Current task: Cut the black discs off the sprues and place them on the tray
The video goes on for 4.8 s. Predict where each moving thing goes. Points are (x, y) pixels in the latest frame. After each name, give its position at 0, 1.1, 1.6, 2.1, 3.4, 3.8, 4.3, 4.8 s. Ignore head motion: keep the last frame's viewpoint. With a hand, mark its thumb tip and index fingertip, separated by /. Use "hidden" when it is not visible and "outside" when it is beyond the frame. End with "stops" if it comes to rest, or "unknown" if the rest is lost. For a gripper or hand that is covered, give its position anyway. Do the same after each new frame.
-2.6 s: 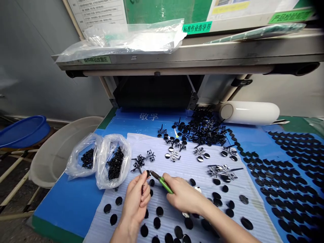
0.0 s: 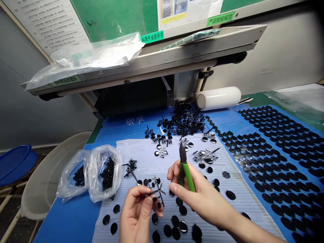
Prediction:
green-handled cutters: (185, 169) (192, 179) (193, 181) (190, 178) (178, 214) (180, 213) stops
black plastic sprue: (156, 191) (168, 200) (169, 202) (169, 198) (157, 194) (160, 195) (160, 196) (163, 198)
right hand: (171, 187)/(174, 181) (175, 199)/(180, 190) (175, 203)/(182, 192) (176, 196)/(180, 189) (192, 230)/(172, 212) (193, 221)/(176, 210) (194, 222)/(184, 216) (195, 225)/(177, 209)

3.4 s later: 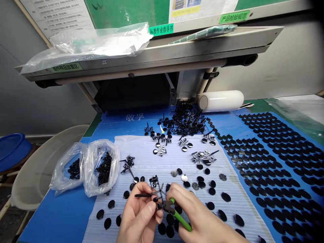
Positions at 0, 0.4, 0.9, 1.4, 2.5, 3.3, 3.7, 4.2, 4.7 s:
green-handled cutters: (176, 213) (178, 213) (179, 215) (179, 214) (158, 198) (164, 200) (166, 202) stops
black plastic sprue: (156, 193) (159, 194) (159, 195) (162, 197) (89, 169) (147, 198) (151, 199) (152, 198) (150, 200)
left hand: (157, 200)/(150, 192) (159, 201)/(154, 195) (159, 203)/(153, 197) (163, 204)/(157, 199) (95, 170)/(94, 168) (145, 197)/(138, 195) (149, 198)/(142, 196) (150, 197)/(143, 196) (148, 198)/(141, 198)
right hand: (189, 230)/(170, 211) (190, 221)/(174, 209) (191, 222)/(182, 216) (191, 225)/(175, 208) (174, 206)/(164, 201) (174, 214)/(161, 195) (174, 212)/(163, 196) (176, 211)/(165, 196) (175, 212)/(168, 206)

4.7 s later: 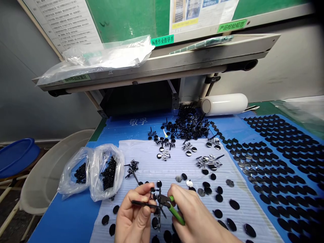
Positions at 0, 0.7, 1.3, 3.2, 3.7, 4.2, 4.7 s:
green-handled cutters: (172, 208) (175, 208) (174, 205) (211, 184) (210, 176) (216, 184) (214, 186)
black plastic sprue: (156, 205) (162, 211) (160, 208) hidden hidden hidden hidden
black plastic sprue: (164, 153) (164, 153) (164, 153) (166, 154) (189, 182) (195, 196) (194, 198)
small black disc: hidden hidden hidden hidden (178, 176) (182, 188) (181, 190)
large black disc: hidden hidden hidden hidden (183, 192) (189, 208) (188, 211)
left hand: (155, 203)/(147, 202) (159, 208)/(151, 208) (155, 204)/(150, 206) (166, 154)/(164, 153) (184, 199)/(179, 190) (174, 190)/(176, 194) (179, 188)/(177, 195)
right hand: (182, 219)/(174, 213) (182, 219)/(170, 203) (183, 217)/(173, 206) (210, 196)/(205, 189) (190, 176)/(196, 176) (196, 186)/(202, 185) (195, 190)/(199, 188)

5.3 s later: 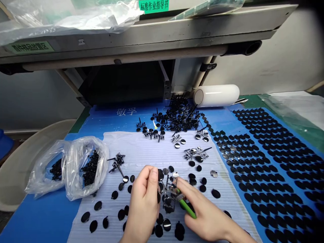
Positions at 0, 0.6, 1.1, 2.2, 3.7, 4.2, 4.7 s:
green-handled cutters: (183, 203) (181, 213) (178, 199) (149, 173) hidden (172, 150) (175, 154)
black plastic sprue: (169, 192) (174, 199) (175, 184) (142, 158) (126, 147) stops
black plastic sprue: hidden hidden hidden (118, 115) (124, 118) (127, 113) (168, 161)
small black disc: (160, 175) (166, 182) (159, 180) (133, 166) hidden hidden hidden
large black disc: (158, 197) (164, 206) (151, 206) (126, 185) hidden hidden hidden
left hand: (157, 168)/(159, 185) (165, 173)/(165, 191) (156, 175)/(157, 191) (131, 165)/(128, 178) (122, 119)/(121, 118) (126, 122)/(126, 119) (143, 176)/(152, 176)
right hand: (194, 214)/(175, 198) (186, 219)/(170, 211) (184, 207)/(171, 200) (158, 181)/(148, 175) unknown

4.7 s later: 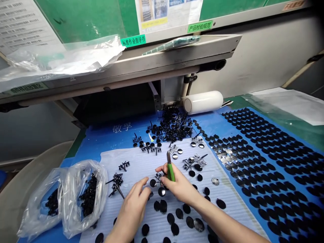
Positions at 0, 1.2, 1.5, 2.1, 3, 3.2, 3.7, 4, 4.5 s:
green-handled cutters: (171, 168) (180, 229) (184, 236) (185, 238) (179, 222) (171, 213) (163, 208) (163, 208) (159, 204)
black plastic sprue: (160, 181) (154, 229) (151, 234) (153, 236) (147, 224) (145, 220) (137, 210) (135, 204) (130, 195)
small black disc: (153, 183) (154, 198) (157, 202) (158, 205) (151, 200) (148, 200) (143, 199) (143, 201) (137, 198)
large black disc: (161, 192) (156, 225) (157, 230) (159, 234) (150, 228) (146, 228) (141, 226) (139, 230) (135, 223)
left hand: (142, 196)/(152, 195) (149, 194)/(153, 213) (152, 196)/(155, 216) (153, 197)/(157, 219) (146, 196)/(150, 217) (143, 197)/(147, 217) (139, 196)/(142, 217) (140, 198)/(141, 217) (136, 196)/(136, 217)
right hand: (162, 177)/(166, 172) (187, 239)/(169, 224) outside/(170, 234) outside/(160, 229) (185, 230)/(176, 224) (177, 221)/(166, 210) (169, 215)/(160, 204) (171, 217)/(158, 205) (167, 214)/(156, 207)

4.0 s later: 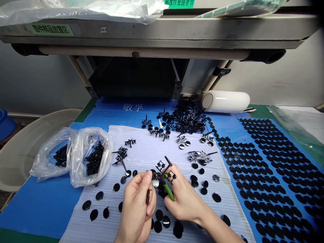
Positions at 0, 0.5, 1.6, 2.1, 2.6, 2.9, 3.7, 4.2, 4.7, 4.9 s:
green-handled cutters: (167, 186) (162, 182) (187, 160) (185, 149) (197, 146) (205, 164) (185, 211) (184, 215) stops
black plastic sprue: (166, 170) (158, 164) hidden hidden hidden hidden hidden hidden hidden hidden
black plastic sprue: (147, 123) (147, 123) (147, 123) (147, 123) (165, 145) (176, 167) (175, 192) (178, 196) (179, 195) (180, 195)
small black disc: (153, 174) (147, 171) hidden hidden hidden hidden hidden hidden hidden hidden
large black disc: (148, 196) (143, 190) hidden hidden hidden hidden hidden hidden hidden hidden
small black disc: hidden hidden hidden hidden hidden (170, 160) (165, 178) (169, 181) stops
large black disc: hidden hidden hidden hidden (166, 152) (173, 177) (164, 202) (166, 204) stops
left hand: (151, 171)/(151, 187) (146, 169)/(144, 186) (170, 159)/(159, 161) (147, 119)/(146, 117) (168, 134)/(172, 136) (158, 160)/(157, 151) (162, 166)/(160, 186) (165, 170)/(164, 187) stops
right hand: (173, 195)/(164, 182) (168, 192)/(159, 184) (192, 172)/(191, 167) (187, 160)/(186, 155) (184, 152)/(189, 151) (184, 171)/(194, 166) (195, 226)/(176, 210) (192, 228)/(166, 215) (191, 226)/(164, 207) (190, 222)/(167, 208)

